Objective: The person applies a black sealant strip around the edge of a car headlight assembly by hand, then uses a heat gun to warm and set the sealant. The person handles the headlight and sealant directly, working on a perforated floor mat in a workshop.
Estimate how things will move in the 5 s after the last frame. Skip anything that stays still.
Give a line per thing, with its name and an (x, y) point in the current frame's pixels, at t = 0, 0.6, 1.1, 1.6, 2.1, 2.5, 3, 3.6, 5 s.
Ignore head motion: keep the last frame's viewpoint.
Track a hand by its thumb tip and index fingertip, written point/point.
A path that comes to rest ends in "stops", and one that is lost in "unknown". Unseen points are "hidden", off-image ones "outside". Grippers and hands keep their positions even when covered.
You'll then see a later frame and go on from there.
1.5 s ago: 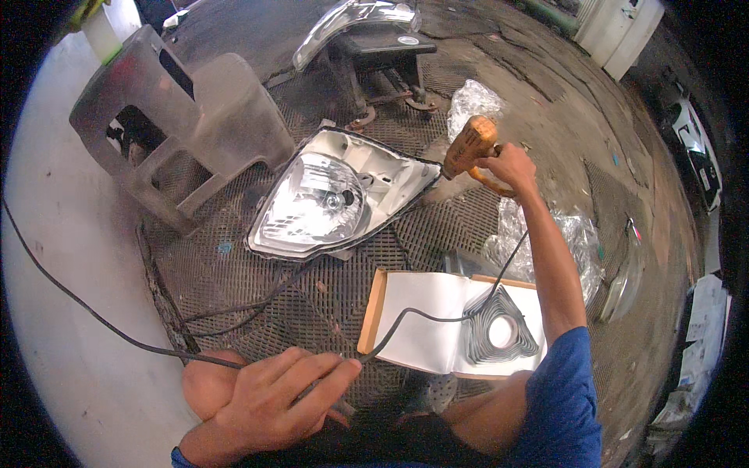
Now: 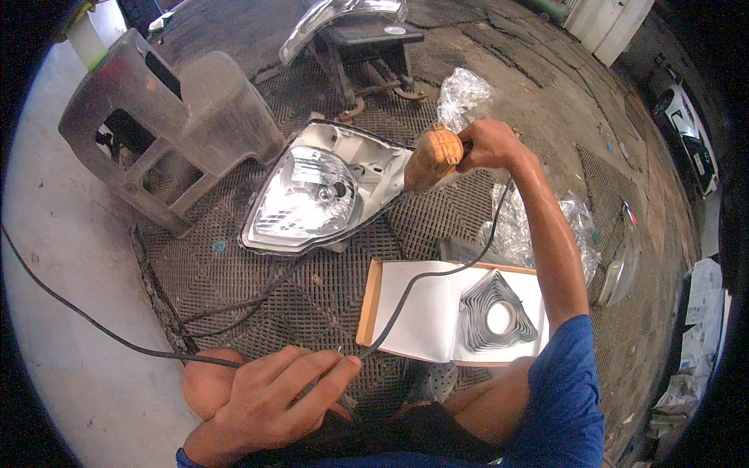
orange corded heat gun: (434, 159) (435, 167) (464, 168) (471, 204) (467, 206) (466, 202) (463, 205) (458, 207) (451, 213)
left hand: (331, 397)/(351, 358) (333, 402)/(353, 363) (335, 413)/(364, 393) (323, 431)/(344, 406) (328, 414)/(352, 389) (315, 420)/(347, 395) (321, 409)/(344, 395) (327, 412)/(341, 397) (328, 424)/(342, 409)
right hand: (466, 170)/(459, 147) (467, 170)/(454, 152) (490, 171)/(484, 150) (494, 206)/(492, 185) (488, 204)/(485, 186) (486, 201)/(484, 185) (483, 201)/(479, 184) (478, 202)/(473, 185) (472, 205)/(466, 188)

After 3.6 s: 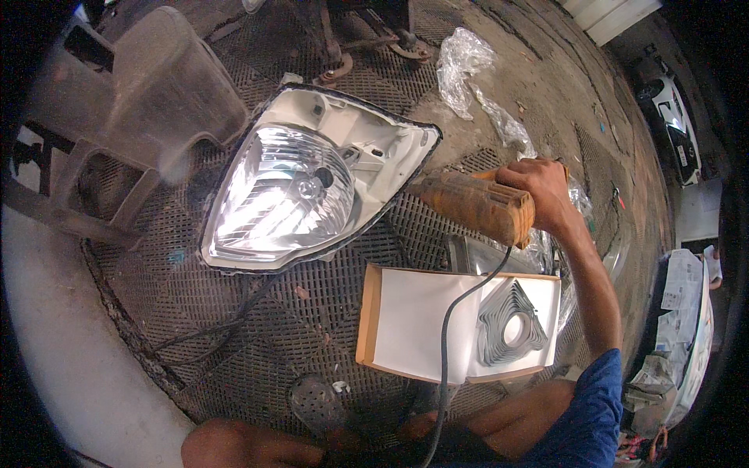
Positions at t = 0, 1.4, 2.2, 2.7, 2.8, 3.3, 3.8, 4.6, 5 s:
orange corded heat gun: (480, 207) (474, 216) (430, 278) (390, 322) (392, 330) (410, 282) (302, 249) (331, 251) (324, 251)
left hand: outside outside outside/(313, 450) outside outside (425, 384)/(400, 294) (309, 352)/(291, 311) (330, 330)/(318, 291) (326, 332)/(312, 295)
right hand: (504, 203)/(499, 182) (500, 209)/(495, 188) (461, 278)/(454, 246) (430, 357)/(423, 321) (422, 377)/(414, 337) (395, 346)/(410, 292) (426, 239)/(420, 219) (393, 199)/(382, 188) (391, 203)/(382, 190)

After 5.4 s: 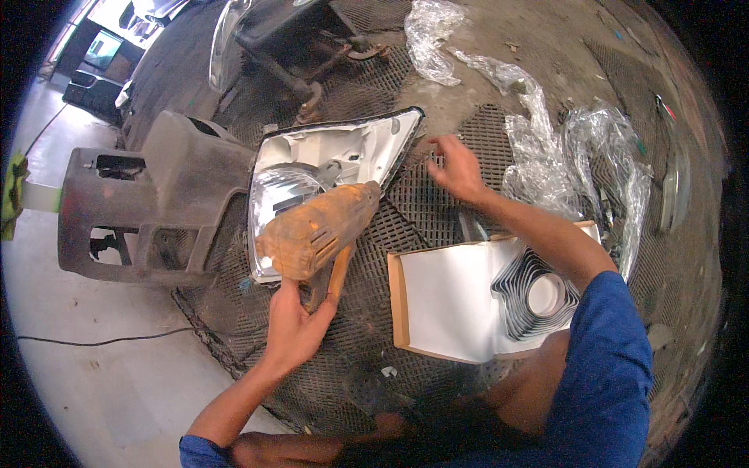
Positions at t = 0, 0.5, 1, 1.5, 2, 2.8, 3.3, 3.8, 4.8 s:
orange corded heat gun: (317, 229) (352, 194) (348, 194) (315, 251) (321, 338) (294, 342) (296, 336) (335, 204) (454, 129)
left hand: (332, 293)/(313, 254) (352, 262)/(339, 220) (346, 257)/(336, 217) (308, 322)/(300, 287) (304, 397)/(300, 355) (286, 391)/(274, 359) (294, 388)/(278, 355) (353, 285)/(342, 237) (477, 349)/(465, 333)
right hand: (428, 161)/(429, 148) (445, 167)/(442, 159) (427, 176)/(425, 171) (398, 166)/(405, 177) (391, 162)/(397, 173) (390, 177)/(397, 182) (402, 200)/(399, 193) (438, 152)/(444, 168) (467, 133)/(468, 162)

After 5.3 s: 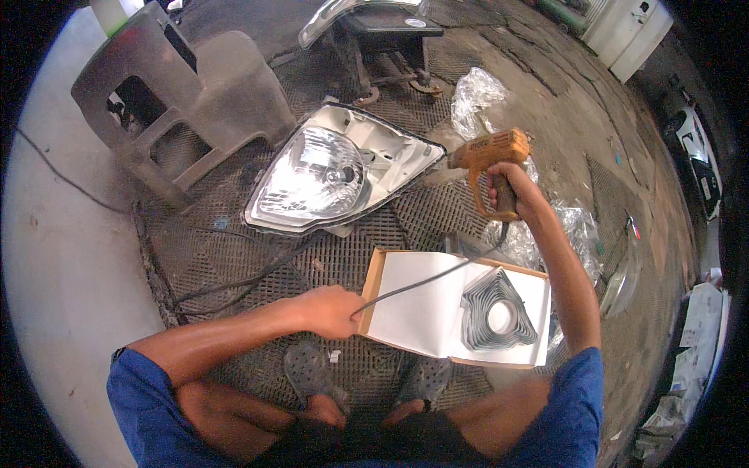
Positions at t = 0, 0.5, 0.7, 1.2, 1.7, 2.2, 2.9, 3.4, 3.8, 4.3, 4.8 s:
orange corded heat gun: (490, 154) (476, 134) (476, 138) (464, 151) (438, 173) (453, 162) (441, 172) (419, 187) (394, 202) (351, 209) (317, 209)
left hand: (352, 324)/(348, 320) (318, 296)/(317, 291) (329, 314)/(335, 303) (353, 326)/(353, 318) (370, 334)/(364, 328) (391, 348)/(408, 328) (389, 353)/(412, 328) (384, 360)/(402, 341) (379, 364)/(400, 344) (370, 370)/(388, 349) (357, 371)/(367, 353)
right hand: (490, 163)/(487, 173) (473, 136)/(477, 149) (476, 141)/(479, 155) (476, 159)/(480, 172) (458, 201)/(463, 195) (466, 188)/(474, 174) (456, 198)/(462, 186) (437, 216)/(441, 199) (416, 229)/(418, 204) (379, 229)/(378, 202) (343, 228)/(348, 207)

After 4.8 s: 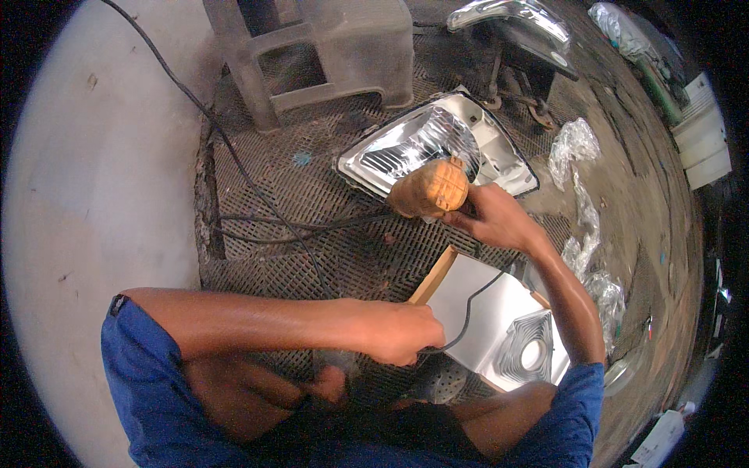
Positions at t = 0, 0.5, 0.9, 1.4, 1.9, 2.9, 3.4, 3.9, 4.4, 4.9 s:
orange corded heat gun: (429, 190) (398, 172) (376, 159) (355, 147) (340, 130) (332, 107) (347, 86) (369, 77) (342, 94) (347, 87)
left hand: (410, 360)/(424, 345) (395, 358)/(404, 352) (394, 358)/(399, 354) (402, 365)/(400, 360) (398, 363)/(392, 360) (394, 362)/(392, 360) (413, 357)/(409, 353) (423, 358)/(426, 350) (441, 346)/(449, 339) (439, 347)/(445, 339)
right hand: (450, 218)/(457, 200) (413, 202)/(424, 185) (388, 187)/(402, 172) (367, 176)/(385, 166) (344, 157)/(374, 153) (334, 133)/(362, 125) (355, 107)/(380, 107) (392, 94)/(408, 89) (371, 114)/(381, 99) (378, 109)/(388, 95)

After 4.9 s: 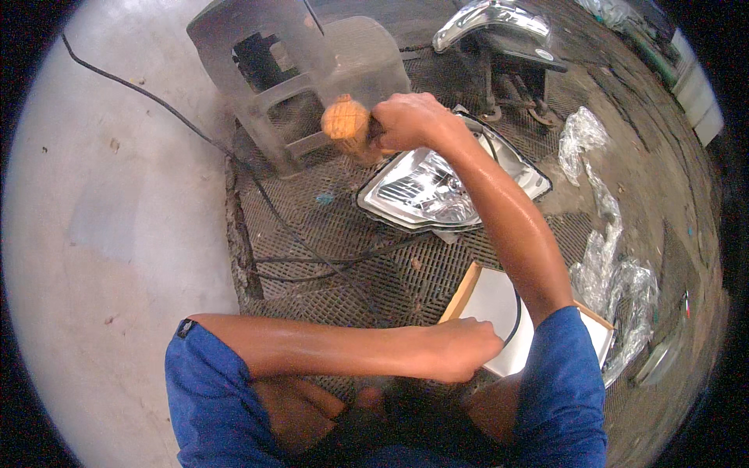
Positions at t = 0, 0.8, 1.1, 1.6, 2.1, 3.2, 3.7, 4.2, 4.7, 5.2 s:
orange corded heat gun: (351, 129) (411, 88) (426, 76) (397, 96) (373, 113) (432, 75) (450, 67) (465, 68) (456, 65) (444, 63)
left hand: (468, 358)/(474, 350) (472, 359)/(477, 349) (475, 359)/(481, 349) (474, 358)/(482, 350) (471, 359)/(478, 351) (477, 360)/(477, 347) (479, 361)/(485, 346) stops
right hand: (382, 145)/(389, 129) (430, 110)/(445, 94) (439, 99)/(455, 87) (415, 114)/(426, 100) (392, 131)/(405, 117) (451, 95)/(461, 87) (459, 90)/(476, 84) (475, 90)/(489, 86) (464, 93)/(480, 85) (451, 84)/(469, 83)

